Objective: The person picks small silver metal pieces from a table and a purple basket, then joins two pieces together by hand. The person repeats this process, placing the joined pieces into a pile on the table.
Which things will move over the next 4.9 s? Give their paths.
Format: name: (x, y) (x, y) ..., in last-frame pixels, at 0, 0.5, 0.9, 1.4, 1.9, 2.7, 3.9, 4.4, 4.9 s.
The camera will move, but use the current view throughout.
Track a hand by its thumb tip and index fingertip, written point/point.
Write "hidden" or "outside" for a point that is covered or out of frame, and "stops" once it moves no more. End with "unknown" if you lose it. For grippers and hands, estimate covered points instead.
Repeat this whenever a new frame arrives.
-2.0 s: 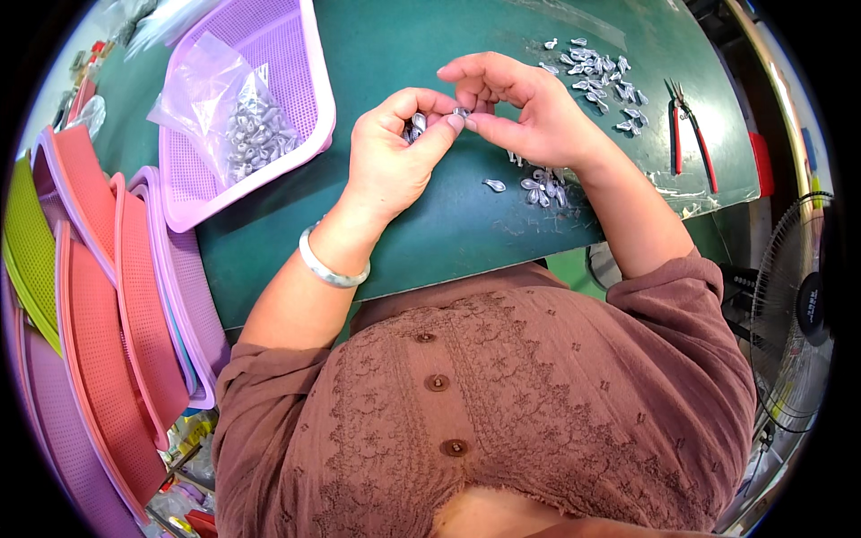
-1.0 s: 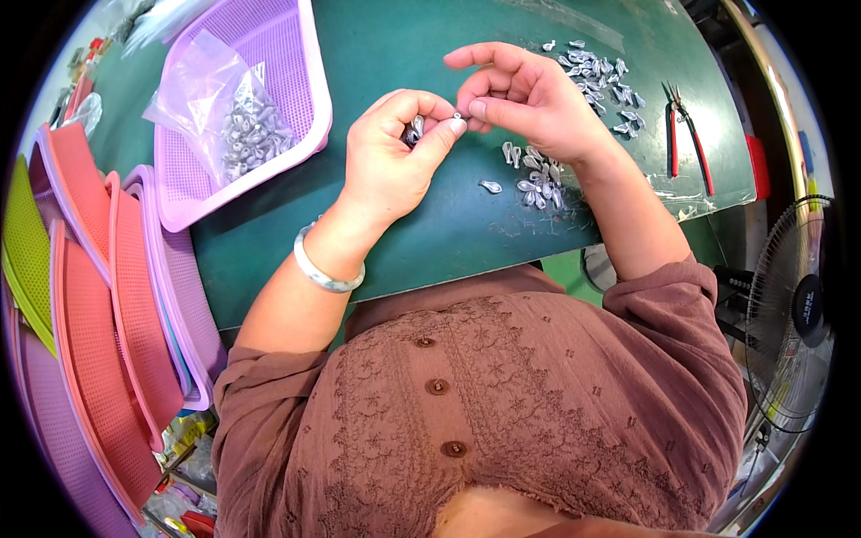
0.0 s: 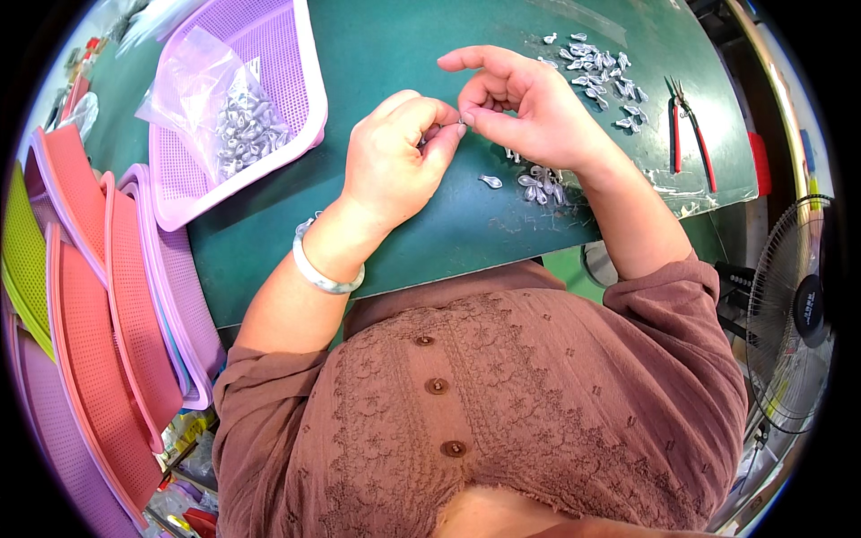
small silver metal piece: (491, 180) (491, 180) (491, 180) (491, 180) (491, 180) (491, 180) (463, 105) stops
left hand: (455, 130)/(448, 127) (455, 129)/(448, 126) (454, 130)/(447, 128) (458, 131)/(450, 125) (459, 129)/(450, 125) (460, 128)/(452, 123) (434, 104)/(437, 110) (449, 111)/(447, 118) (449, 109)/(447, 116)

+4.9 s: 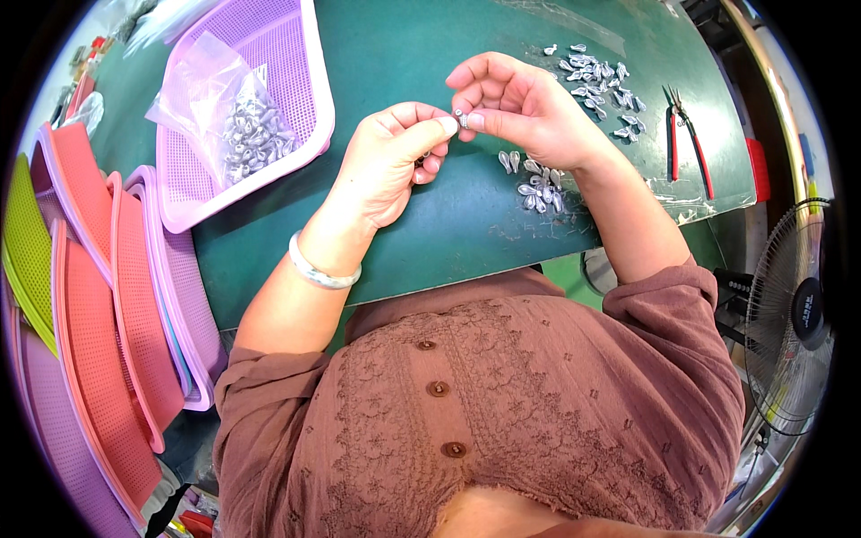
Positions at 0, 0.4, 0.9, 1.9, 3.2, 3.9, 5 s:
handful of silver metal pieces: (421, 157) (419, 155) hidden hidden (413, 129) (420, 145) (431, 156)
small silver metal piece: (460, 120) (456, 119) (458, 111) (457, 115) (459, 110) (440, 110) hidden
small silver metal piece: (504, 160) (504, 160) (504, 160) (504, 160) (504, 160) (504, 160) (468, 110)
left hand: (451, 119)/(450, 126) (444, 114)/(450, 126) (446, 113)/(445, 120) (447, 121)/(452, 121) (453, 119)/(452, 116) (429, 116)/(436, 113) (446, 119)/(461, 126)
right hand: (471, 120)/(450, 89) (469, 122)/(453, 84) (468, 118)/(455, 72) (467, 120)/(451, 77) (475, 112)/(454, 60) (494, 133)/(464, 82) (480, 106)/(458, 68)

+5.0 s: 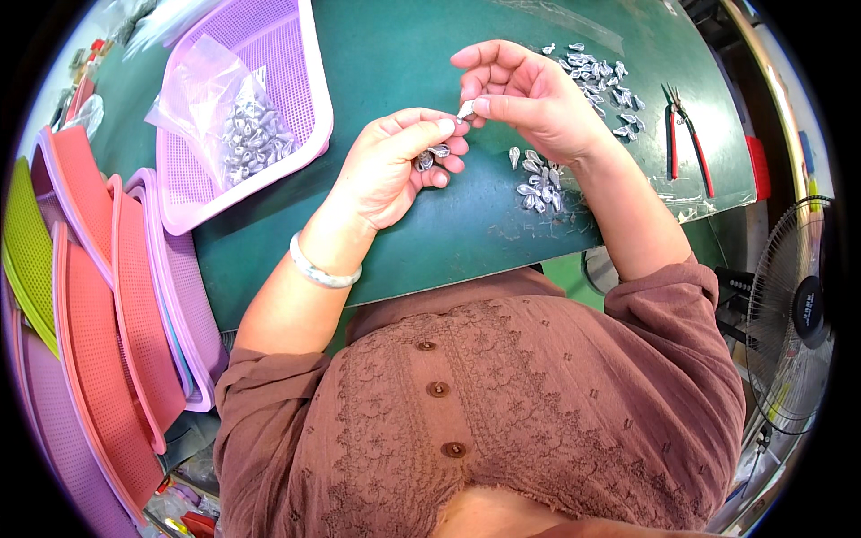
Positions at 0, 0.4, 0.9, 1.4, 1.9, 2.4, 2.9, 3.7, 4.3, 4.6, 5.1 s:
handful of silver metal pieces: (429, 156) (428, 157) (427, 158) (426, 156) (423, 156) (417, 144) (410, 132) (415, 132) (433, 156) (200, 19) hidden
right hand: (478, 106)/(456, 68) (474, 118)/(451, 83) (468, 122)/(447, 89) (471, 129)/(447, 86) (470, 123)/(448, 80) unknown

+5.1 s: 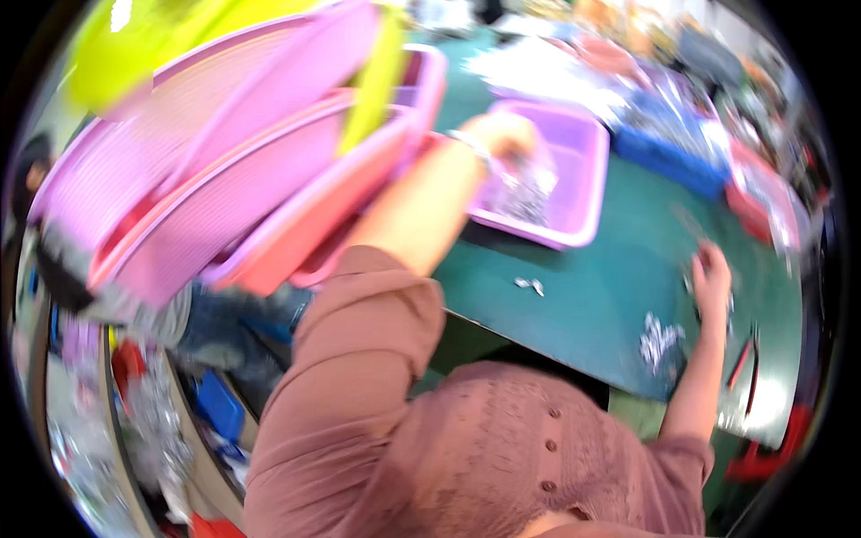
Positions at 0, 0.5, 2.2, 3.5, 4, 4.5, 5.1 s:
small pile of silver metal pieces: (659, 342) (659, 342) (659, 342) (659, 342) (659, 342) (659, 342) (636, 328)
left hand: (527, 158)/(530, 159) (548, 164)/(547, 159) (543, 295)/(548, 281) (544, 296)/(547, 292) (542, 302)/(547, 289) (523, 303)/(531, 287) (531, 298)/(541, 273)
right hand: (697, 260)/(702, 244) (695, 238)/(697, 223) unknown

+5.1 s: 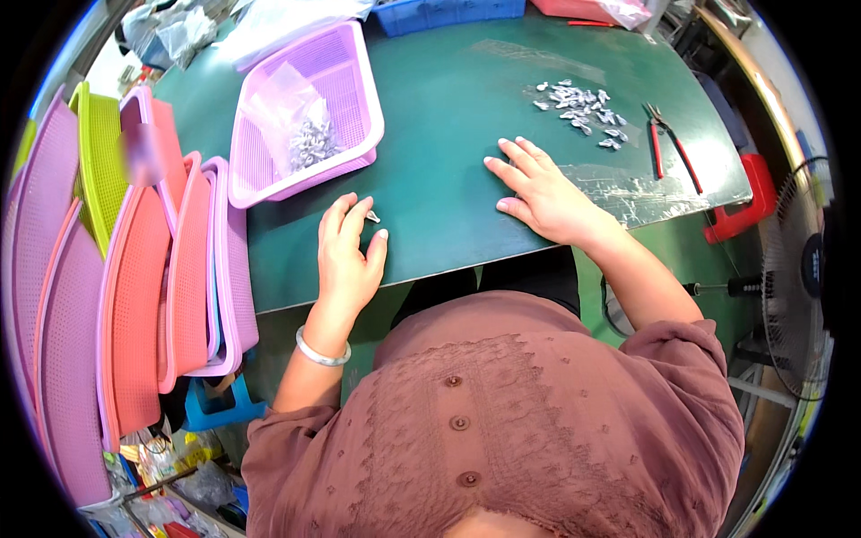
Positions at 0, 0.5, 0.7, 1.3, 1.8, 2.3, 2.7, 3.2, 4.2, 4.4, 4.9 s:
small pile of silver metal pieces: (505, 186) (475, 190) (467, 190) (466, 180) stops
left hand: (377, 234)/(368, 203) (396, 232)/(388, 202) (411, 224)/(407, 198) (419, 216)/(416, 193) (439, 190)/(437, 174) (443, 186)/(436, 177) (441, 187)/(434, 180) (428, 192)/(423, 188) stops
right hand: (503, 204)/(494, 161) (485, 205)/(458, 163) (475, 198)/(449, 167) (454, 193)/(432, 161) (451, 175)/(428, 152) (449, 172)/(427, 157) (450, 173)/(429, 157) (446, 187)/(431, 142) (447, 190)/(436, 132) stops

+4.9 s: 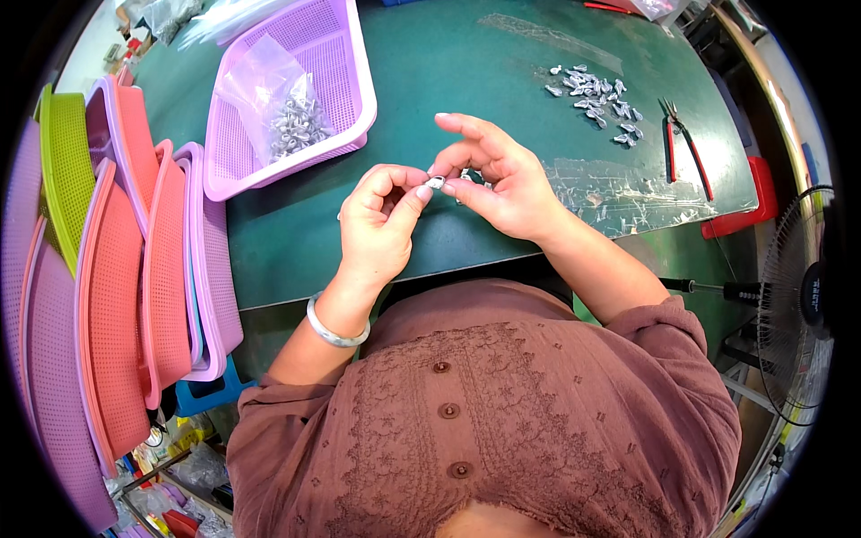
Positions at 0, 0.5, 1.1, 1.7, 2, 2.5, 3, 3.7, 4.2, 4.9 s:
small silver metal piece: (435, 182) (418, 175) hidden hidden hidden (411, 205) stops
small silver metal piece: (463, 199) (463, 199) (455, 184) stops
left hand: (426, 188)/(425, 184) (416, 188)/(416, 184) (420, 194)/(428, 191) (441, 189)/(448, 198) (443, 193)/(448, 193) (448, 196)/(447, 186) (449, 198)/(447, 188) stops
right hand: (450, 188)/(439, 119) (461, 175)/(445, 124) (468, 190)/(445, 142) (464, 184)/(443, 133) (463, 182)/(449, 121) (461, 191)/(448, 127) (463, 189)/(446, 131) (460, 189)/(444, 130) (460, 191)/(444, 130) (459, 192)/(451, 122)

